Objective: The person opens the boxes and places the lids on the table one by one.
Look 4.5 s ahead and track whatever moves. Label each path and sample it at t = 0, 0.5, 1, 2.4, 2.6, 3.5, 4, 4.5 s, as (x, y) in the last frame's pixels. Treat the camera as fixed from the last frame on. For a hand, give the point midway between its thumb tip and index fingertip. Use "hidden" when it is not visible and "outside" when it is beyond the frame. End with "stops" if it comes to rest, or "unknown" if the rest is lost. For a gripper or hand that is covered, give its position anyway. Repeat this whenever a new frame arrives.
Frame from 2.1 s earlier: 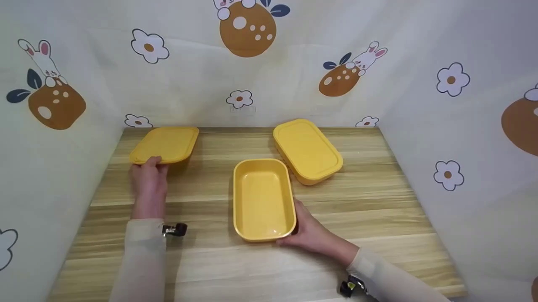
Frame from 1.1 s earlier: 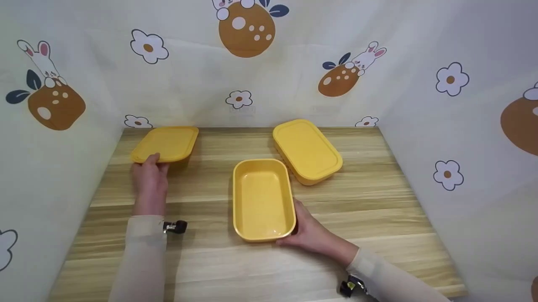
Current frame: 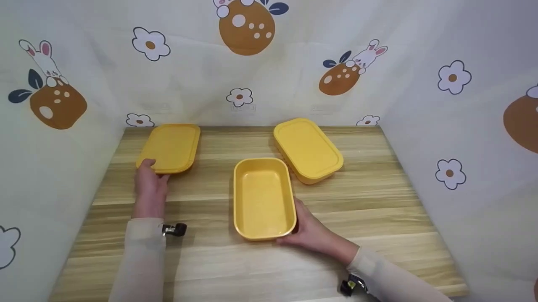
left hand: (147, 159) (141, 163) (139, 164) (230, 186) (231, 188) (232, 193) stops
right hand: (276, 219) (277, 219) (276, 218) (287, 197) stops

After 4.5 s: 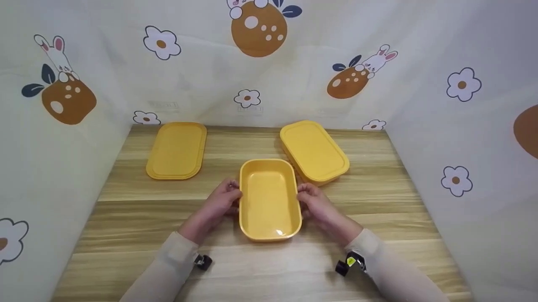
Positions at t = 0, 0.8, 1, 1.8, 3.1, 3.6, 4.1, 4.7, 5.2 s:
yellow lidless box: (270, 200) (269, 193) (268, 191) (264, 180) (253, 163) (244, 159) (238, 155) (233, 151) (230, 146)
left hand: (238, 195) (237, 187) (236, 185) (232, 173) (221, 157) (213, 153) (207, 149) (202, 146) (199, 142)
right hand: (292, 197) (293, 192) (293, 190) (289, 179) (279, 161) (270, 156) (263, 153) (258, 148) (254, 145)

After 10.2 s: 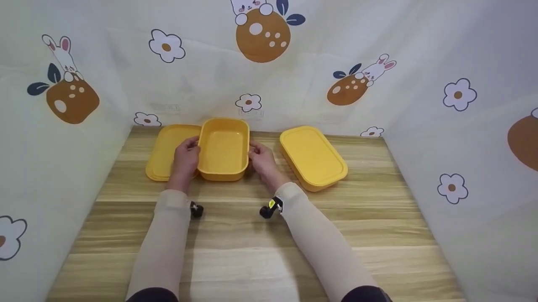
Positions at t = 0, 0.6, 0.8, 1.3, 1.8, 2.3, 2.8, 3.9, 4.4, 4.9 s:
left hand: (195, 145) (195, 144) (194, 144) (195, 139) (225, 147) (257, 167) (274, 185) (280, 181) (286, 163) (288, 160)
right hand: (245, 150) (244, 150) (244, 150) (248, 159) (279, 167) (307, 173) (326, 173) (339, 161) (335, 148) (329, 147)

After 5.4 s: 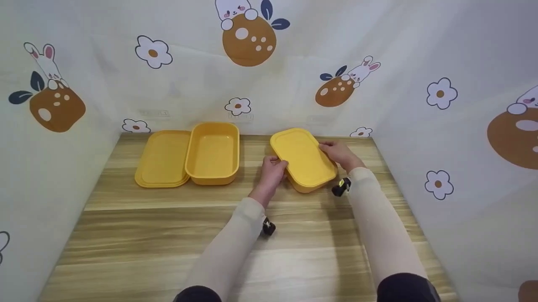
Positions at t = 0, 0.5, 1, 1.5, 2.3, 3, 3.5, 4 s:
yellow box with lid: (303, 159) (303, 160) (302, 160) (302, 160) (298, 162) (293, 166) (288, 170) (285, 175)
left hand: (280, 162) (280, 162) (279, 161) (277, 161) (270, 158) (264, 162) (258, 163) (254, 165)
right hand: (316, 147) (315, 148) (314, 148) (314, 147) (313, 152) (309, 159) (306, 163) (303, 166)

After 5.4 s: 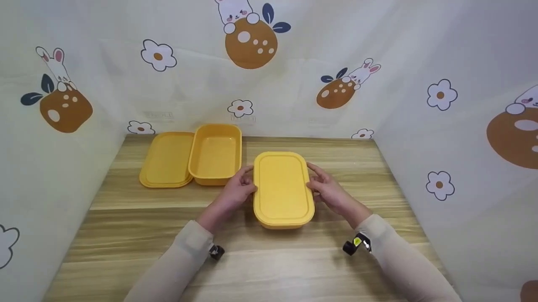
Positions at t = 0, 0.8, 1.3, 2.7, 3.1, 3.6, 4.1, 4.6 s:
left hand: (252, 179) (253, 182) (253, 183) (253, 185) (250, 187) (256, 211) (260, 213) (262, 214)

